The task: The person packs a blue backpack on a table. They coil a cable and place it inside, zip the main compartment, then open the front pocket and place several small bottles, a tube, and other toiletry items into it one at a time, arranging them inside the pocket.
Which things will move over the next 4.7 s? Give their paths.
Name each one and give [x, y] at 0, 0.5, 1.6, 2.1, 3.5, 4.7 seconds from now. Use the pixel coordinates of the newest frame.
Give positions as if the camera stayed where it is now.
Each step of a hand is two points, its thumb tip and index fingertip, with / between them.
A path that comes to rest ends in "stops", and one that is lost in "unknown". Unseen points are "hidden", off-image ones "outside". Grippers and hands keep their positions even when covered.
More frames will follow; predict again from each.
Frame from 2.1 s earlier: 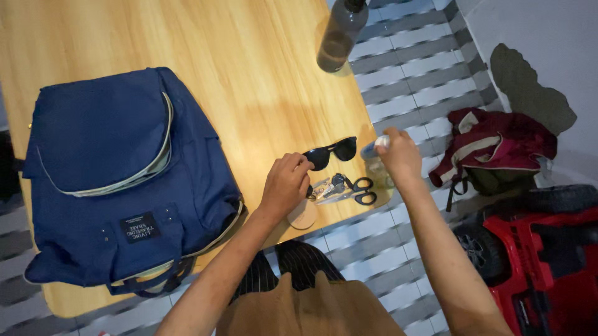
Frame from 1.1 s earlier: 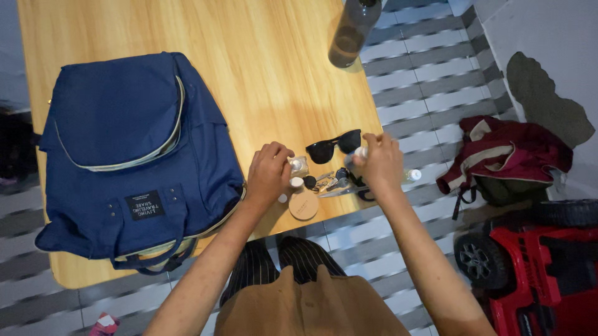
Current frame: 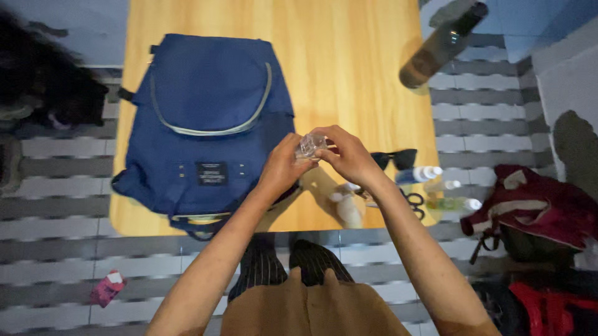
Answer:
clear square perfume bottle: [310, 147] [214, 156] [192, 153] [195, 148] [204, 154] [198, 156]
left hand: [316, 163]/[306, 145] [233, 172]/[222, 155] [212, 171]/[202, 148] [209, 166]/[196, 145] [217, 169]/[205, 148] [212, 171]/[201, 150]
right hand: [314, 151]/[315, 132] [212, 154]/[231, 141] [211, 159]/[196, 142] [208, 133]/[222, 132] [210, 129]/[225, 133] [208, 153]/[231, 153]

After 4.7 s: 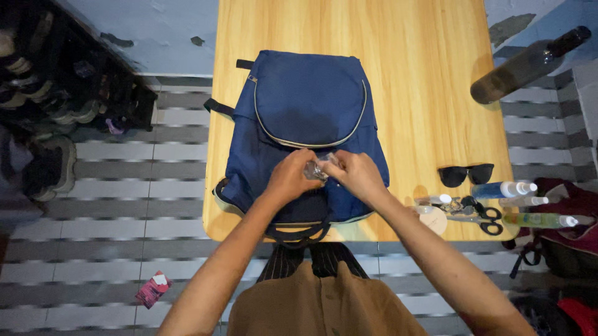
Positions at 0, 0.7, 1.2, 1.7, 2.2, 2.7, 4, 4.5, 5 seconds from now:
clear square perfume bottle: [318, 169] [317, 175] [316, 177] [342, 170] [342, 144] [324, 133] [307, 105] [309, 100] [311, 95]
left hand: [321, 183]/[312, 163] [323, 196]/[315, 176] [320, 197]/[315, 182] [307, 148]/[305, 115] [304, 62]/[300, 56] [308, 107]/[312, 101] [304, 100]/[306, 93] [306, 99]/[306, 94] [295, 105]/[296, 93]
right hand: [321, 166]/[336, 166] [317, 178]/[330, 165] [318, 175]/[325, 163] [356, 160]/[356, 160] [361, 146]/[360, 147] [341, 136]/[341, 140] [308, 117]/[323, 112] [311, 107]/[323, 107] [320, 117]/[327, 119]

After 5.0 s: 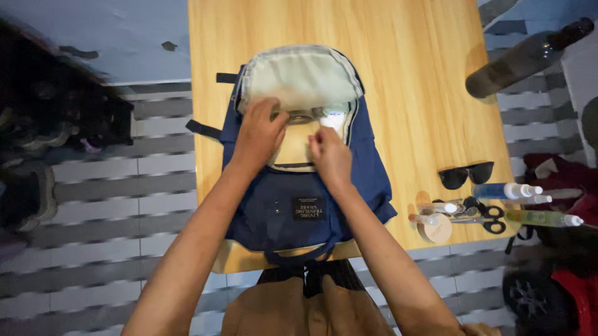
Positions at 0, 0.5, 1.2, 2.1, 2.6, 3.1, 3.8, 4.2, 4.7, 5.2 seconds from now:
blue spray bottle with white cap: [505, 191] [505, 191] [531, 191] [451, 183] [328, 181] [314, 188] [317, 187] [313, 186] [310, 185] [314, 189]
left hand: [284, 129]/[284, 116] [287, 187]/[290, 175] [400, 206]/[408, 200] [425, 212]/[421, 185] [326, 205]/[315, 179] [308, 209]/[302, 184] [314, 211]/[308, 189] [309, 206]/[302, 185] [304, 203]/[297, 182] [308, 207]/[301, 183]
right hand: [311, 138]/[318, 140] [345, 166]/[344, 160] [495, 187]/[515, 174] [473, 182]/[484, 167] [327, 171]/[343, 174] [327, 184]/[327, 178] [328, 185]/[329, 178] [328, 190]/[324, 170] [323, 194]/[319, 162] [323, 190]/[325, 174]

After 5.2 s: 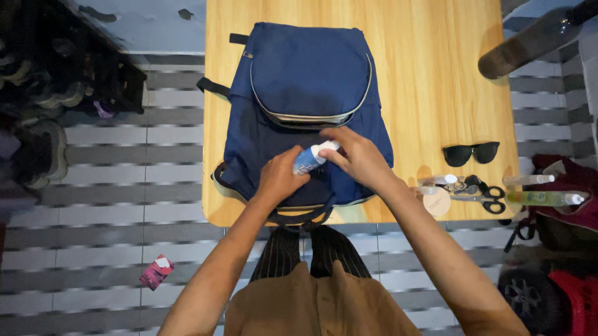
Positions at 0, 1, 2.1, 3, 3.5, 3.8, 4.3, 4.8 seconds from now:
blue backpack: [305, 119] [305, 119] [314, 134] [311, 127] [309, 129] [308, 131] [307, 126] [308, 125]
blue spray bottle with white cap: [314, 157] [313, 167] [313, 120] [281, 93] [283, 101] [282, 107] [277, 96] [279, 92]
left hand: [307, 174]/[301, 150] [305, 182]/[306, 161] [282, 80]/[294, 57] [280, 63]/[289, 47] [274, 76]/[273, 73] [272, 79]/[272, 76] [273, 78]/[274, 73] [273, 87]/[276, 78]
right hand: [321, 152]/[325, 139] [320, 157]/[333, 155] [319, 135]/[331, 133] [274, 112]/[280, 103] [283, 122]/[290, 109] [283, 127]/[290, 113] [272, 110]/[283, 101] [273, 98]/[285, 86]

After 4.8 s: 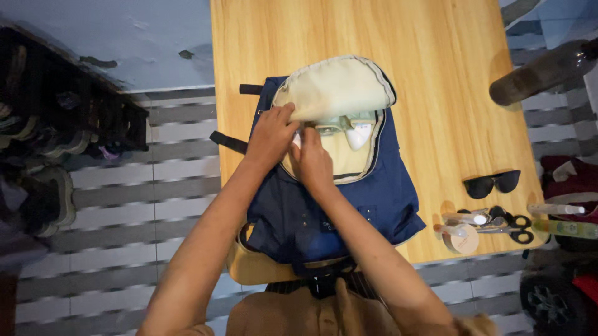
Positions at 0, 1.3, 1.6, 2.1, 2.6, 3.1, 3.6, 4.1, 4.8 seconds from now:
yellow-green bottle with white cap: [565, 228] [565, 228] [565, 228] outside [458, 213] [373, 216] [342, 213] stops
left hand: [291, 135]/[294, 126] [442, 217]/[449, 211] [503, 235]/[507, 228] [533, 238]/[541, 222] [451, 231]/[448, 208] [371, 235]/[365, 212] [342, 233]/[338, 214] [338, 233]/[334, 208] [339, 232]/[334, 210]
right hand: [292, 146]/[303, 132] [514, 216]/[521, 204] [580, 222]/outside outside [475, 196]/[481, 212] [389, 198]/[399, 210] [366, 210]/[360, 203] [361, 209]/[360, 206] [357, 190]/[355, 198]

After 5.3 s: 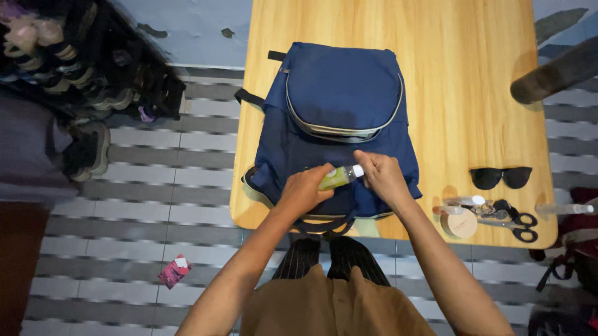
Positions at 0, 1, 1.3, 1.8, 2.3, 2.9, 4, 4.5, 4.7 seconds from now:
yellow-green bottle with white cap: [337, 177] [345, 170] [351, 168] [348, 160] [350, 131] [341, 131] hidden hidden hidden
left hand: [332, 193]/[332, 171] [339, 183]/[339, 164] [340, 166]/[344, 159] [322, 134]/[333, 120] [318, 78]/[317, 69] [318, 94]/[319, 84] [336, 142]/[339, 118] [408, 195]/[417, 185] [419, 207]/[427, 198]
right hand: [356, 156]/[361, 173] [365, 146]/[367, 166] [373, 149]/[372, 169] [376, 166]/[372, 166] [376, 141]/[378, 136] [365, 140]/[371, 124] [419, 170]/[419, 156] [449, 205]/[456, 198] [443, 207]/[454, 199]

